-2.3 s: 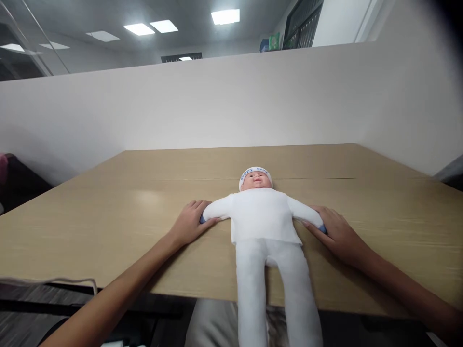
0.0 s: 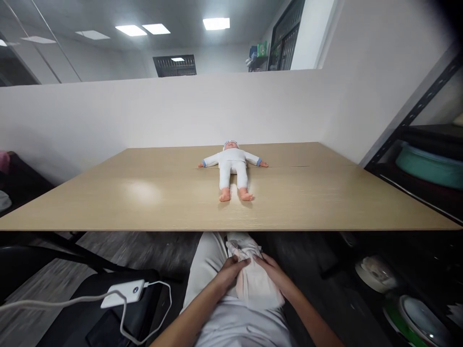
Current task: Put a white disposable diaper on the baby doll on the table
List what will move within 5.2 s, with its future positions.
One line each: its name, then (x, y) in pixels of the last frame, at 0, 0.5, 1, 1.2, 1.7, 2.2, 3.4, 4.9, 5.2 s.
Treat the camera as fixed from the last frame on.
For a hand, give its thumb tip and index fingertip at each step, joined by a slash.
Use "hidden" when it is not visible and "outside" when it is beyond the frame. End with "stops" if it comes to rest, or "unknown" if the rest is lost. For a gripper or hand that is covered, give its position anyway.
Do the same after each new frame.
baby doll in white outfit: (233, 161) (233, 161) (233, 161) (233, 161) (233, 161) (231, 160) (227, 153) (229, 160) (231, 170)
white disposable diaper: (250, 270) (242, 250) (240, 255) (240, 255) (234, 224) (232, 221) (229, 182) stops
left hand: (255, 258)/(253, 262) (241, 253)/(237, 235) (238, 253)/(237, 248) (238, 254)/(236, 247) (212, 188)/(222, 176) (238, 191)/(244, 187) (234, 157)/(240, 147) (212, 182)/(224, 179) (221, 193)/(224, 183)
right hand: (255, 256)/(252, 257) (247, 256)/(246, 241) (256, 246)/(259, 239) (236, 235)/(233, 219) (229, 222)/(224, 207) (230, 223)/(224, 206) (233, 171)/(231, 172) (248, 179)/(241, 179) (242, 190)/(236, 183)

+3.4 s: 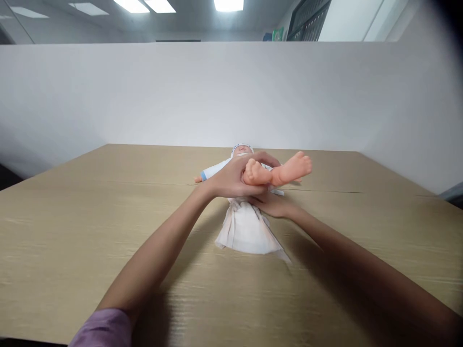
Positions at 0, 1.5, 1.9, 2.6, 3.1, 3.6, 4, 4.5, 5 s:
baby doll in white outfit: (250, 175) (248, 183) (253, 201) stops
white disposable diaper: (246, 222) (250, 219) (249, 222) (248, 187) (250, 212) (254, 219) (253, 222) (253, 222) (251, 216)
left hand: (266, 189)/(280, 170) (217, 223)/(239, 220) (233, 244)/(238, 225) (242, 165)/(240, 172) (235, 186)/(232, 191) (276, 196)/(270, 191) (280, 210)/(272, 195) (276, 211)/(274, 182) (219, 206)/(218, 200)
right hand: (252, 199)/(248, 200) (284, 225)/(268, 218) (269, 240)/(257, 224) (262, 169)/(256, 172) (271, 194)/(272, 194) (291, 214)/(295, 215) (293, 210)/(300, 220) (264, 195)/(266, 198) (276, 213)/(267, 197)

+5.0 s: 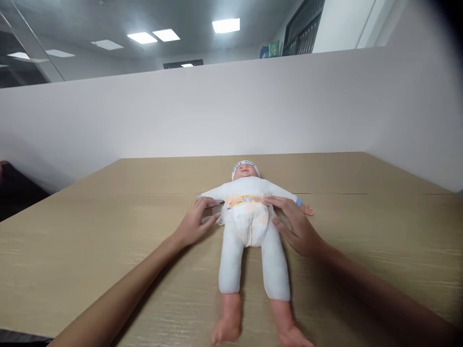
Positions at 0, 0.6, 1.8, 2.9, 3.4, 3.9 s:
left hand: (220, 213)/(219, 206) (211, 213)/(203, 220) (237, 203)/(233, 200) (247, 242)/(241, 245) (245, 242)/(242, 243) (246, 241)/(241, 235)
right hand: (273, 217)/(264, 202) (228, 206)/(241, 203) (244, 199)/(251, 194) (262, 249)/(260, 242) (260, 253)/(257, 241) (258, 247)/(261, 244)

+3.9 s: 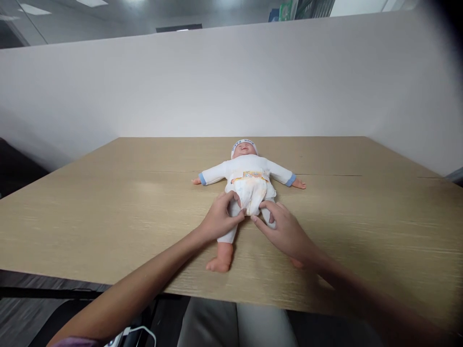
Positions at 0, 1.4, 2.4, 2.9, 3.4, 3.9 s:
baby doll in white outfit: (249, 178) (249, 178) (250, 184) (260, 205) hidden outside
white disposable diaper: (250, 193) (251, 195) (255, 202) (264, 219) outside outside
left hand: (245, 211)/(240, 206) (241, 201)/(240, 202) (224, 178)/(218, 169) (222, 193)/(209, 190) outside outside
right hand: (255, 216)/(258, 214) (264, 207)/(265, 207) (274, 179)/(277, 169) (287, 184)/(290, 180) outside outside

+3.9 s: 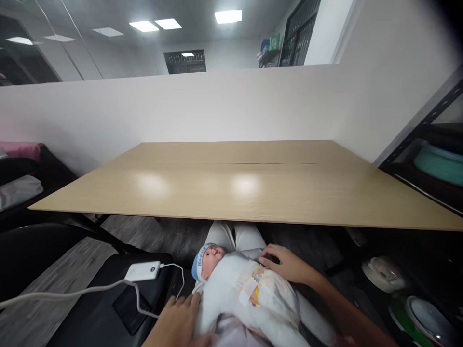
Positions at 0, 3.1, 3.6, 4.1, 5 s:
baby doll in white outfit: (250, 287) (237, 276) (234, 280) (244, 293) (253, 210)
white disposable diaper: (269, 299) (251, 228) stops
left hand: (217, 316)/(212, 292) (309, 333)/(307, 306) (296, 332)/(296, 295) (206, 304)/(190, 284) (219, 203)/(213, 197)
right hand: (260, 261)/(258, 262) (276, 260)/(278, 251) (241, 257)/(237, 251) (250, 249)/(237, 236) (284, 207)/(285, 201)

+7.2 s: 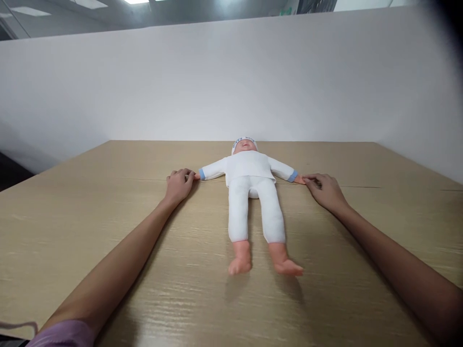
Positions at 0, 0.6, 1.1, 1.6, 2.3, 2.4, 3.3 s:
left hand: (193, 173)/(194, 177) (194, 173)/(194, 177) (191, 175)/(194, 176) outside outside outside unknown
right hand: (306, 180)/(303, 180) (305, 180)/(303, 180) (309, 181)/(307, 179) (348, 310)/(327, 295) outside unknown

